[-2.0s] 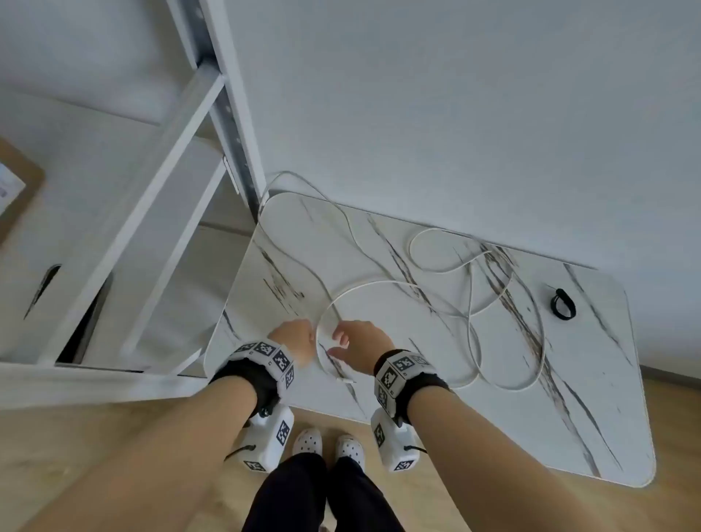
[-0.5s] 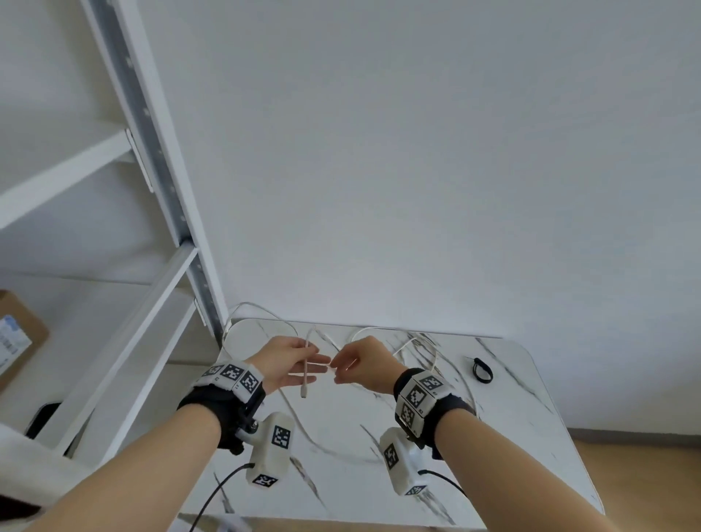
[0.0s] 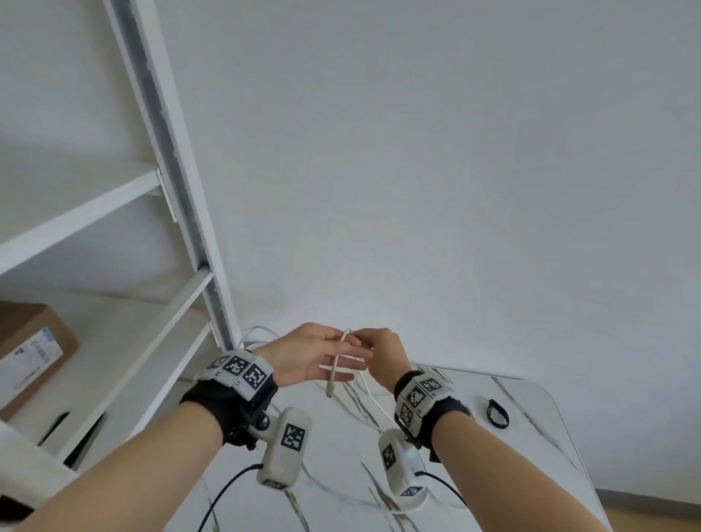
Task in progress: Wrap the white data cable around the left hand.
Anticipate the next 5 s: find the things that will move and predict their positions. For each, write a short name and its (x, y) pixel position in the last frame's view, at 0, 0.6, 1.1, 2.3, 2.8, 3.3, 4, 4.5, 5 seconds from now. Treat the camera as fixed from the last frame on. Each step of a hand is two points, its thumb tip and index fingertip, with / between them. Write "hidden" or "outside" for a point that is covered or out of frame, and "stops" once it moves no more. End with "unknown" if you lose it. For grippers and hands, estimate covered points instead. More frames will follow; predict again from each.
white data cable: (342, 346) (328, 312) (312, 309) (323, 308) (323, 307) (319, 276) (288, 275) (299, 306) (318, 322)
left hand: (354, 347)/(362, 347) (310, 250)/(321, 243) (302, 250)/(311, 239) (319, 289)/(333, 313) (326, 275)/(343, 282) (310, 231)/(329, 227) (286, 236)/(298, 234) (309, 273)/(322, 277) (320, 307)/(334, 314)
right hand: (359, 347)/(346, 353) (338, 357)/(338, 351) (338, 330)/(329, 330) (330, 287)/(330, 287) (346, 293)/(332, 298) (323, 335)/(316, 334) (332, 327)/(327, 329) (324, 297)/(319, 297) (329, 280)/(331, 279)

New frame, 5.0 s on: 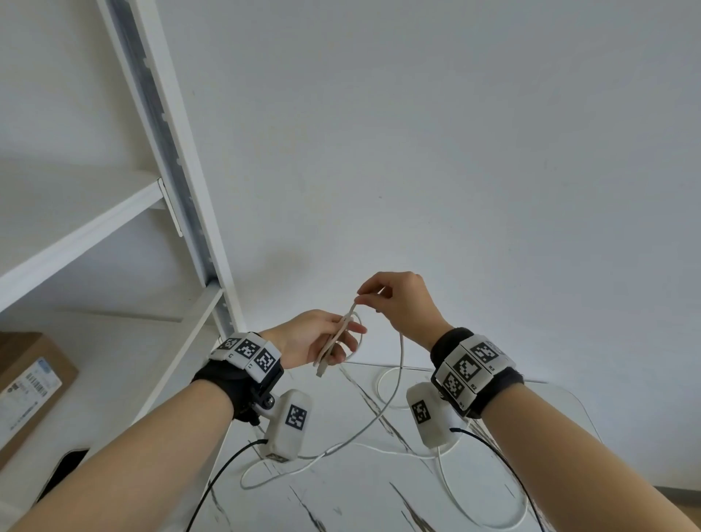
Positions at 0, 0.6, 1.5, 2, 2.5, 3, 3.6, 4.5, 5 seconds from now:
white data cable: (340, 338) (359, 338) (311, 280) (308, 288) (334, 332) (348, 348) (349, 315) (319, 283) (319, 305)
left hand: (348, 327)/(365, 334) (350, 307)/(364, 322) (310, 240)/(316, 241) (320, 257)/(324, 263) (351, 315)/(360, 329) (354, 316)/(363, 339) (345, 278)/(337, 290) (306, 246)/(308, 250) (315, 272)/(318, 279)
right hand: (359, 298)/(360, 296) (370, 305)/(364, 298) (363, 375)/(360, 374) (350, 334)/(339, 334) (355, 310)/(351, 308) (364, 310)/(366, 316) (364, 320)/(359, 328) (365, 385)/(354, 378) (378, 352)/(342, 344)

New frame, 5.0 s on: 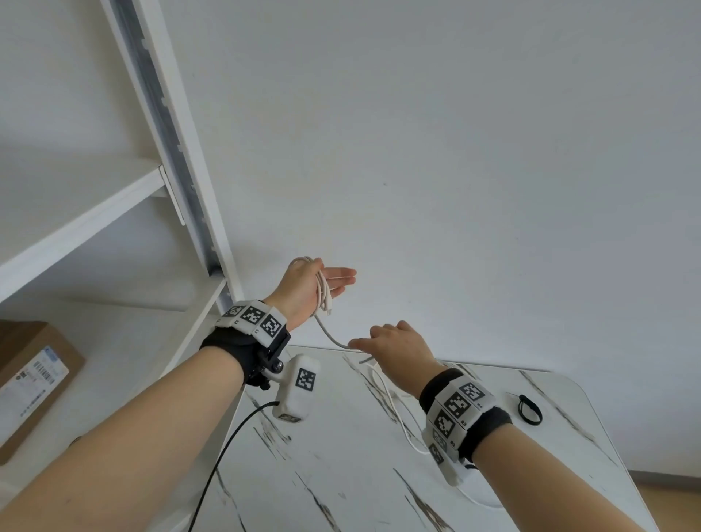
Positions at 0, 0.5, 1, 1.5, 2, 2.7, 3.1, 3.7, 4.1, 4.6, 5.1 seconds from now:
white data cable: (323, 294) (331, 314) (344, 340) (341, 348) (341, 362) (333, 308) (339, 314) (340, 315) (341, 304) (310, 283) (318, 305)
left hand: (319, 260)/(322, 268) (347, 295)/(349, 312) (355, 317)/(357, 329) (363, 347)/(352, 345) (360, 338)/(361, 361) (328, 275)/(328, 292) (340, 283)/(340, 297) (333, 287)/(334, 297) (334, 267)/(339, 274) (290, 251)/(301, 254) (313, 272)/(320, 281)
right hand: (383, 341)/(346, 333) (363, 340)/(353, 337) (369, 337)/(372, 331) (361, 337)/(374, 322) (392, 310)/(382, 310) (425, 344)/(408, 340) (368, 350)/(380, 364) (399, 329)/(384, 297) (382, 361)/(364, 340) (371, 357)/(364, 352) (351, 331)/(336, 334)

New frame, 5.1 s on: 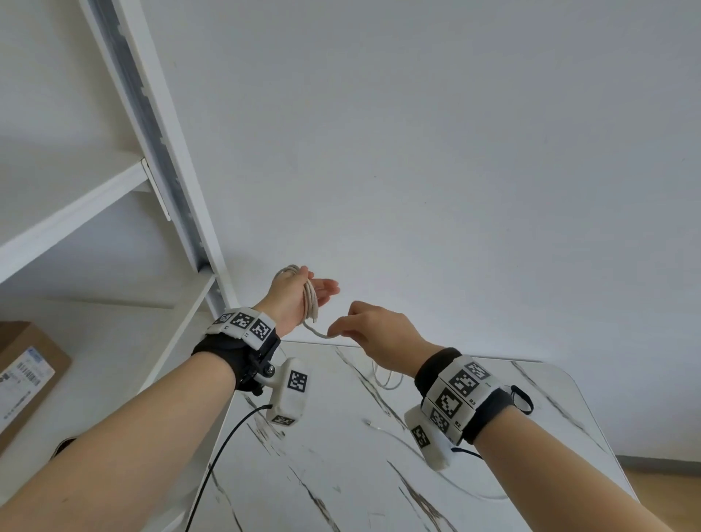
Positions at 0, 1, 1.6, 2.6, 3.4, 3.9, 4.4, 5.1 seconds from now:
white data cable: (309, 301) (331, 331) (321, 277) (294, 289) (323, 344) (328, 341) (324, 289) (302, 282)
left hand: (304, 267)/(311, 276) (337, 299)/(343, 317) (308, 237)/(313, 248) (307, 258)/(312, 271) (339, 291)/(342, 335) (336, 302)/(347, 330) (312, 248)/(321, 264) (278, 244)/(282, 256)
right hand: (343, 326)/(327, 329) (359, 299)/(350, 292) (344, 333)/(336, 316) (337, 320)/(314, 320) (339, 311)/(343, 304) (355, 305)/(352, 306) (354, 336)/(344, 334) (380, 338)/(374, 333)

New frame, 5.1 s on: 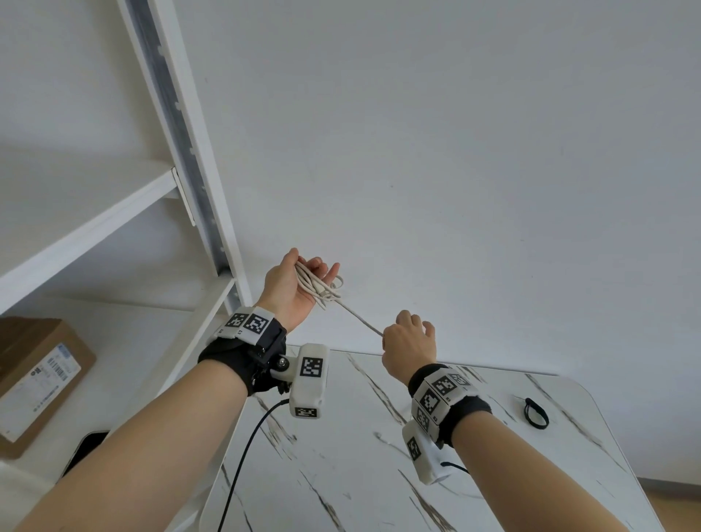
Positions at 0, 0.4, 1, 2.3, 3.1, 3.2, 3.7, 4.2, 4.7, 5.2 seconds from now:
white data cable: (319, 287) (304, 286) (300, 285) (337, 355) (336, 307) (332, 297) (294, 273) (302, 305) (322, 351) (339, 356)
left hand: (297, 250)/(300, 262) (277, 258)/(286, 260) (272, 258)/(282, 259) (352, 320)/(350, 342) (334, 270)/(346, 287) (329, 261)/(339, 274) (287, 231)/(295, 243) (313, 268)/(310, 282) (342, 313)/(339, 341) (352, 322)/(363, 349)
right hand: (394, 344)/(387, 340) (385, 352)/(369, 352) (383, 350)/(380, 344) (353, 314)/(350, 307) (364, 330)/(357, 338) (356, 334)/(350, 337) (360, 354)/(357, 346) (339, 327)/(327, 329) (346, 316)/(340, 315) (363, 309)/(358, 307)

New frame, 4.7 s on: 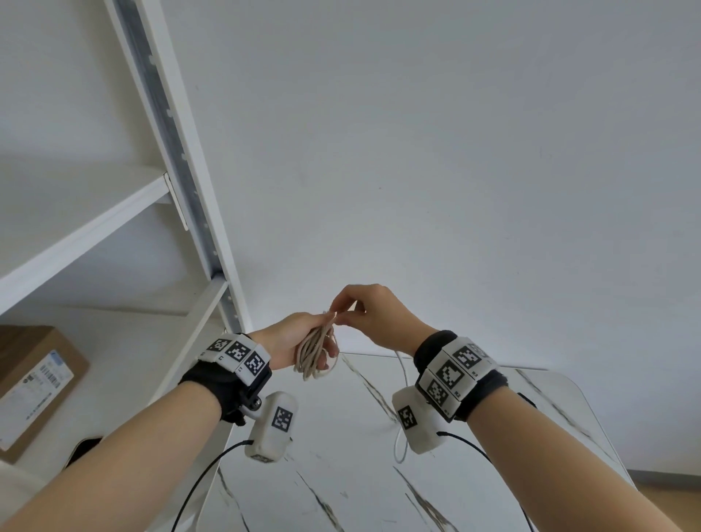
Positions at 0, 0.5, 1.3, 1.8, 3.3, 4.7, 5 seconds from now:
white data cable: (315, 349) (332, 353) (305, 286) (270, 290) (333, 325) (315, 337) (317, 351)
left hand: (334, 312)/(332, 339) (344, 319)/(355, 345) (292, 243)/(297, 257) (262, 253)/(259, 267) (319, 284)/(320, 304) (331, 301)/(339, 318) (338, 315)/(343, 339)
right hand: (338, 314)/(333, 313) (355, 307)/(350, 306) (353, 359)/(339, 354) (357, 348)/(348, 351) (364, 335)/(354, 344) (332, 330)/(333, 331) (341, 324)/(339, 324)

